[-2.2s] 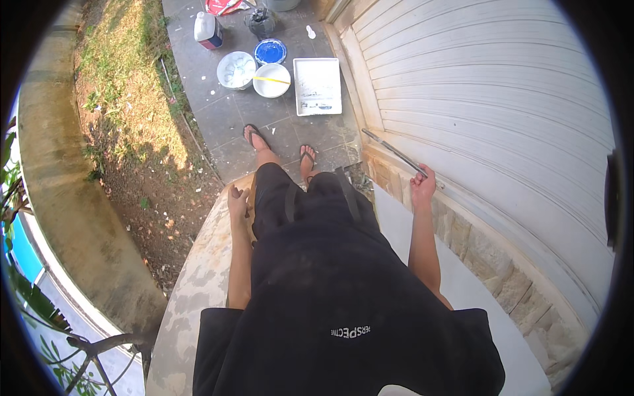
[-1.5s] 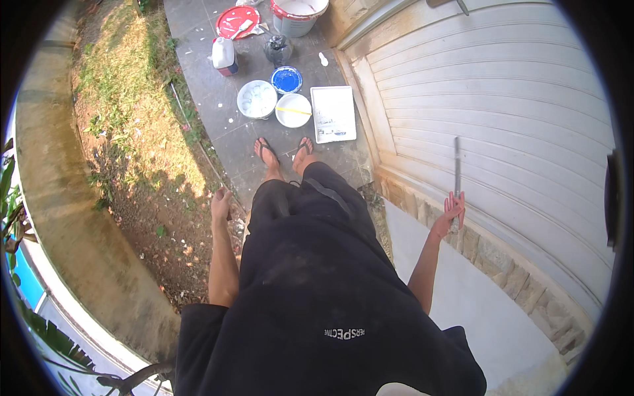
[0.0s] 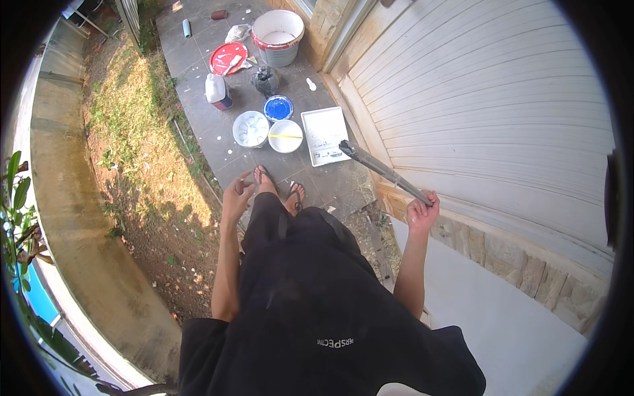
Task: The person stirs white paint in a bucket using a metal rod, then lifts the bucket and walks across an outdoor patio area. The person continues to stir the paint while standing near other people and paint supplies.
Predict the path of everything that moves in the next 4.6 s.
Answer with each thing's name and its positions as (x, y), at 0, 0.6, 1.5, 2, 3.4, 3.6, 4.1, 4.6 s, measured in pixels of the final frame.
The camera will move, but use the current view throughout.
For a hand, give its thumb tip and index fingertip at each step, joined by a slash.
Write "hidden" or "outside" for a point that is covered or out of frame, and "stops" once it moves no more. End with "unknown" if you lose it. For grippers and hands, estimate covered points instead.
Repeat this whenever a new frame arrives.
paint-stained metal rod: (388, 174) (369, 162) (306, 139) (305, 136) (305, 140) (306, 144) stops
small reddish-brown folded sandpaper: (241, 185) (305, 144) (295, 141) (288, 151) (267, 227) (269, 216) (280, 190) (279, 188)
left hand: (254, 185)/(248, 173) (326, 142)/(322, 128) (300, 136)/(303, 144) (292, 142)/(286, 152) (273, 219)/(265, 226) (273, 214)/(262, 213) (286, 192)/(269, 188) (284, 190)/(269, 186)
right hand: (435, 191)/(433, 199) (385, 168)/(379, 172) (311, 137)/(310, 147) (309, 136)/(311, 137) (302, 147)/(304, 143) stops

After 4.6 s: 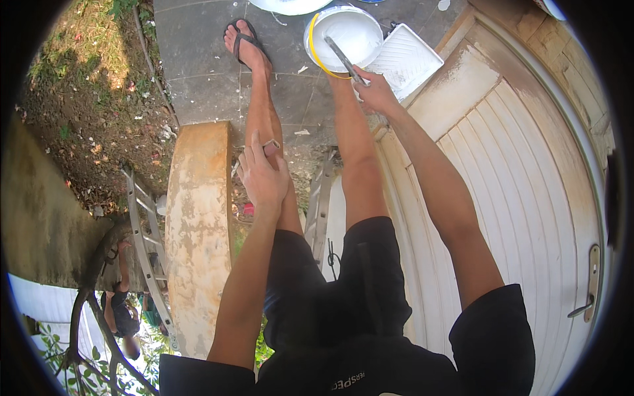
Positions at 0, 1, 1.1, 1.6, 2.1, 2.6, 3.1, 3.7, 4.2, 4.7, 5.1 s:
small reddish-brown folded sandpaper: (270, 149) (267, 152) (266, 152) (263, 146) (262, 147) (261, 147) (260, 146) (262, 143) (271, 125) (282, 103) (275, 107)
left hand: (278, 158)/(254, 131) (272, 156)/(248, 132) (271, 155)/(247, 131) (269, 151)/(245, 126) (270, 152)/(246, 125) (268, 153)/(245, 126) (266, 153)/(245, 126) (268, 150)/(243, 124) (285, 135)/(248, 104) (286, 118)/(255, 79) (281, 125)/(246, 89)
right hand: (361, 81)/(361, 64) (362, 79)/(362, 59) (364, 85)/(363, 69) (364, 86)/(363, 67) (359, 87)/(360, 70) (363, 87)/(361, 68) (354, 83)/(357, 66) (359, 78)/(360, 60) (344, 109)/(350, 85) (324, 166)/(296, 143) (358, 145)/(323, 138)

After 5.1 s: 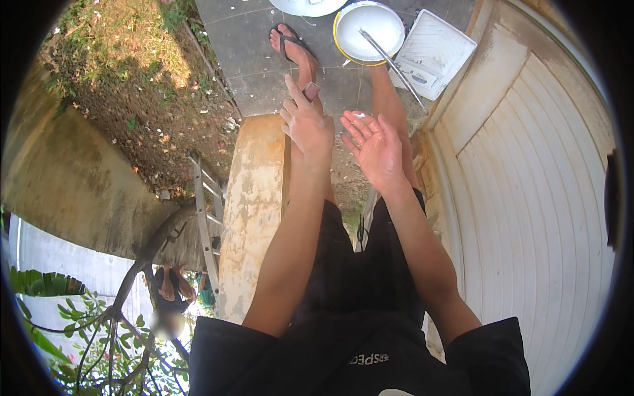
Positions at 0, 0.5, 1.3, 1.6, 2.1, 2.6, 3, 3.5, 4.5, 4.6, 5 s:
paint-stained metal rod: (394, 67) (394, 67) (394, 67) (395, 68) (394, 65) (382, 71) (390, 61) (387, 56) (384, 65) (395, 61) (386, 65)
small reddish-brown folded sandpaper: (311, 92) (294, 134) (292, 126) (295, 124) stops
left hand: (319, 107)/(285, 79) (307, 138)/(275, 119) (303, 130)/(274, 110) stops
right hand: (381, 117)/(352, 115) (348, 75)/(365, 51) (387, 70)/(405, 55) (396, 71)/(391, 61) (392, 67)/(393, 58) (383, 71)/(383, 61) (384, 64)/(385, 53) (389, 61)/(389, 51) (387, 68)/(388, 55) stops

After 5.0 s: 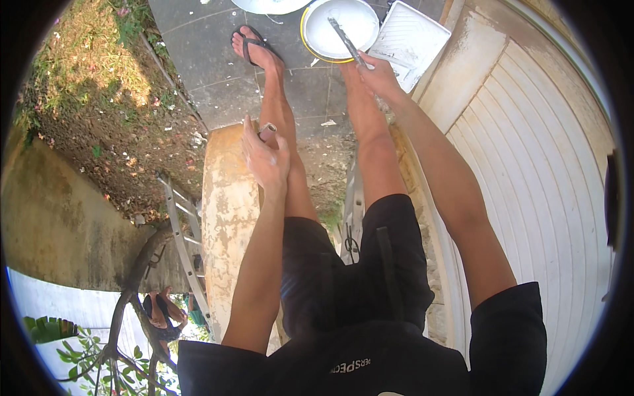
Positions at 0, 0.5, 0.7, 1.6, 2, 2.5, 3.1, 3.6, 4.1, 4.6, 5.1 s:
paint-stained metal rod: (361, 61) (368, 57) (367, 61) (359, 73) (353, 71) (373, 65) (365, 61) (357, 52) (358, 70) (372, 63) (371, 64)
right hand: (363, 66)/(361, 51) (361, 64)/(364, 53) (363, 68)/(363, 53) (356, 70)/(357, 58) (350, 72)/(350, 60) (365, 69)/(364, 58) (362, 65)/(362, 52) (360, 58)/(360, 42) (358, 71)/(356, 56) (369, 66)/(367, 55) (369, 66)/(368, 55)

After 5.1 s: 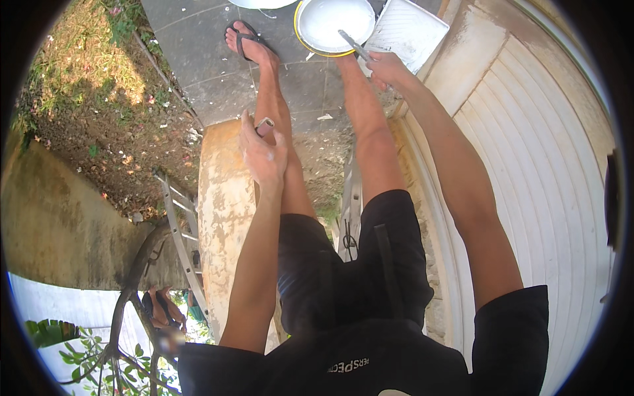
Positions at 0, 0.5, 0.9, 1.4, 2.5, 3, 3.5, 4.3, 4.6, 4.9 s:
paint-stained metal rod: (368, 57) (367, 45) (360, 52) (359, 48) (355, 52) (351, 69) (361, 59) (346, 60) (354, 60) (366, 61)
small reddish-brown folded sandpaper: (265, 127) (267, 125) (267, 125) (266, 126) (262, 130) (261, 131) (264, 129) (273, 127) (221, 117) (204, 79)
left hand: (274, 132)/(244, 113) (276, 133)/(244, 111) (275, 132)/(245, 111) (275, 132)/(245, 111) (273, 135)/(243, 114) (276, 134)/(243, 114) (276, 134)/(246, 115) (272, 131)/(250, 115) (240, 118)/(211, 111) (282, 77)/(253, 63)
right hand: (365, 60)/(364, 48) (365, 52)/(365, 37) (364, 56)/(361, 41) (363, 55)/(361, 38) (351, 65)/(353, 50) (348, 71)/(350, 59) (360, 67)/(362, 51) (347, 65)/(348, 55) (355, 69)/(355, 53) (371, 73)/(370, 56)

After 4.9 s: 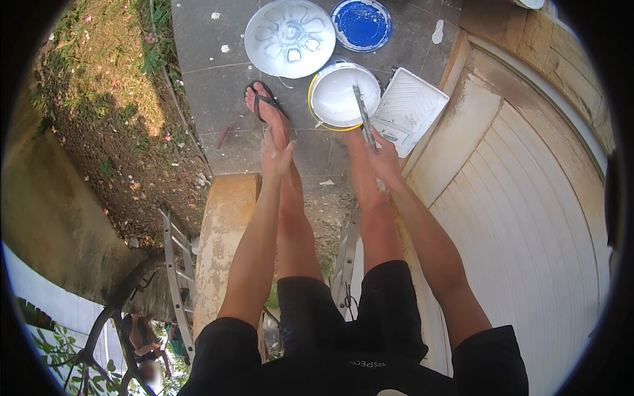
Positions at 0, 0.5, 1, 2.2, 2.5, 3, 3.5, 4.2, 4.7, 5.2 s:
paint-stained metal rod: (369, 136) (386, 142) (378, 128) (375, 159) (388, 148) (365, 193) (360, 197) (362, 132) (357, 140) (362, 106)
white paint bucket with yellow handle: (344, 96) (345, 95) (344, 99) (317, 149) (301, 169) (284, 185) (282, 198) (278, 152) (278, 124) (282, 98)
left hand: (292, 144)/(268, 126) (325, 117)/(316, 110) (336, 124)/(325, 115) (316, 173)/(301, 156) (306, 201)/(286, 177) (287, 221)/(263, 186) (288, 232)/(267, 200) (286, 192)/(263, 171) (282, 155)/(270, 153) (278, 121)/(267, 126)
right hand: (372, 149)/(373, 131) (388, 151)/(385, 132) (388, 140)/(381, 120) (373, 168)/(362, 154) (368, 119)/(360, 144) (329, 169)/(342, 186) (326, 174)/(339, 195) (320, 126)/(332, 144) (338, 126)/(328, 119) (340, 96)/(338, 83)

